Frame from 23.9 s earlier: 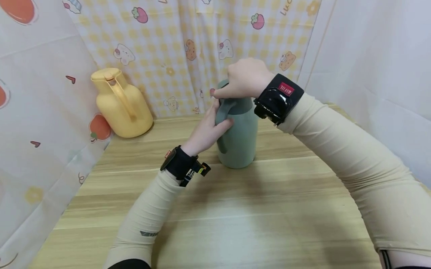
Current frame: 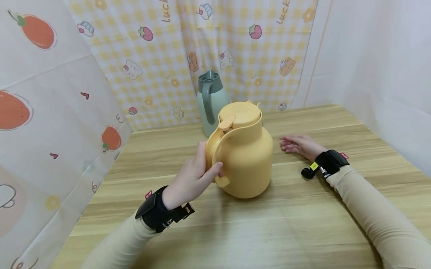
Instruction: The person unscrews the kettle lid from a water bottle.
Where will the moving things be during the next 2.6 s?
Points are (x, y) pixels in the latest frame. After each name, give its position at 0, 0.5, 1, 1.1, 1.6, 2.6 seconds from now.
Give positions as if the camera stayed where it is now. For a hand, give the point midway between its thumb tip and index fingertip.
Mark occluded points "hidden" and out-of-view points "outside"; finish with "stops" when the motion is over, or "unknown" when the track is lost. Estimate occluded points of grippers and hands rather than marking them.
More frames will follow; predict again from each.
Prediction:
right hand: (283, 137) (247, 93) (226, 125) stops

